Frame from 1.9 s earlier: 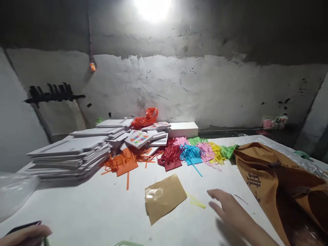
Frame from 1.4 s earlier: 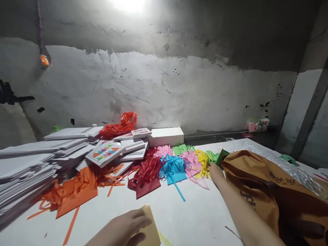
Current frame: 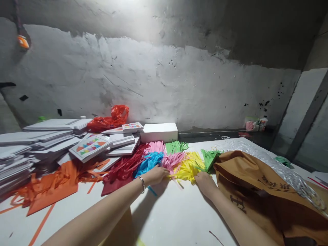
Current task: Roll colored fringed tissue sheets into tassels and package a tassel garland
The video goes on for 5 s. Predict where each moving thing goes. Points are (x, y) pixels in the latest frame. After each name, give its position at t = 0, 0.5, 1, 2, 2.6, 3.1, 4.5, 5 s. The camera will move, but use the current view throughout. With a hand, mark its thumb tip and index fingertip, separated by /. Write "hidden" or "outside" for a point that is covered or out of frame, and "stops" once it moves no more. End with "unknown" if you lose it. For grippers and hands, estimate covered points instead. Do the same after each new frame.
stack of yellow fringed tissue sheets: (190, 167) (189, 176) (190, 176) (191, 178) (191, 176) (193, 177) (174, 152) (190, 153)
yellow fringed tissue sheet: hidden hidden hidden hidden hidden hidden (223, 195) (220, 237)
left hand: (170, 180)/(170, 176) (185, 197)/(186, 196) (190, 196)/(189, 195) (189, 196)/(188, 195) (190, 196)/(192, 194) (192, 188)/(190, 187) (172, 130)/(172, 130) (198, 149)/(197, 145)
right hand: (193, 184)/(194, 180) (190, 193)/(193, 193) (193, 200)/(187, 196) (197, 195)/(196, 197) (193, 191)/(199, 194) (197, 191)/(196, 187) (236, 202)/(237, 209) unknown

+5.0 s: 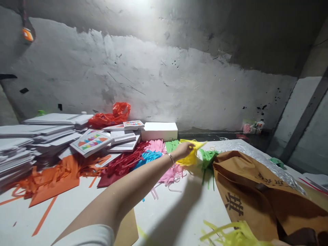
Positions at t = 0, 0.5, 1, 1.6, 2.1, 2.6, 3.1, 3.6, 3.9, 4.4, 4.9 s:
stack of yellow fringed tissue sheets: (190, 152) (199, 168) stops
yellow fringed tissue sheet: (218, 227) outside outside outside outside outside outside outside outside outside outside
left hand: (198, 148)/(198, 144) outside outside unknown

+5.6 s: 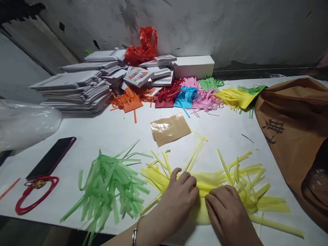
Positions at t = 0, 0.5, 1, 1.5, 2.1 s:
left hand: (195, 194)/(195, 196) (193, 190)/(195, 195) (192, 189)/(192, 195) (191, 186)/(191, 190) (195, 192)/(196, 196)
right hand: (209, 198)/(204, 201) (209, 198)/(203, 199) (225, 196)/(222, 202) (224, 192)/(224, 198) (207, 197)/(202, 200)

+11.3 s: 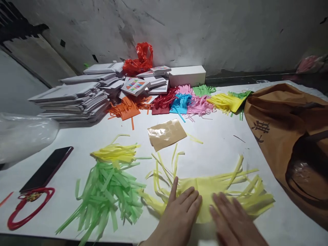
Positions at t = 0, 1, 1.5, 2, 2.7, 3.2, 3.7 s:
yellow fringed tissue sheet: (206, 195) (200, 191) (197, 196) (195, 193) (193, 200) (195, 198) (189, 199)
left hand: (193, 207)/(203, 200) (181, 184)/(184, 186) (184, 200)/(187, 205) (180, 184)/(178, 193) (181, 200)/(184, 206) (177, 198)/(182, 201) (184, 199)/(184, 206)

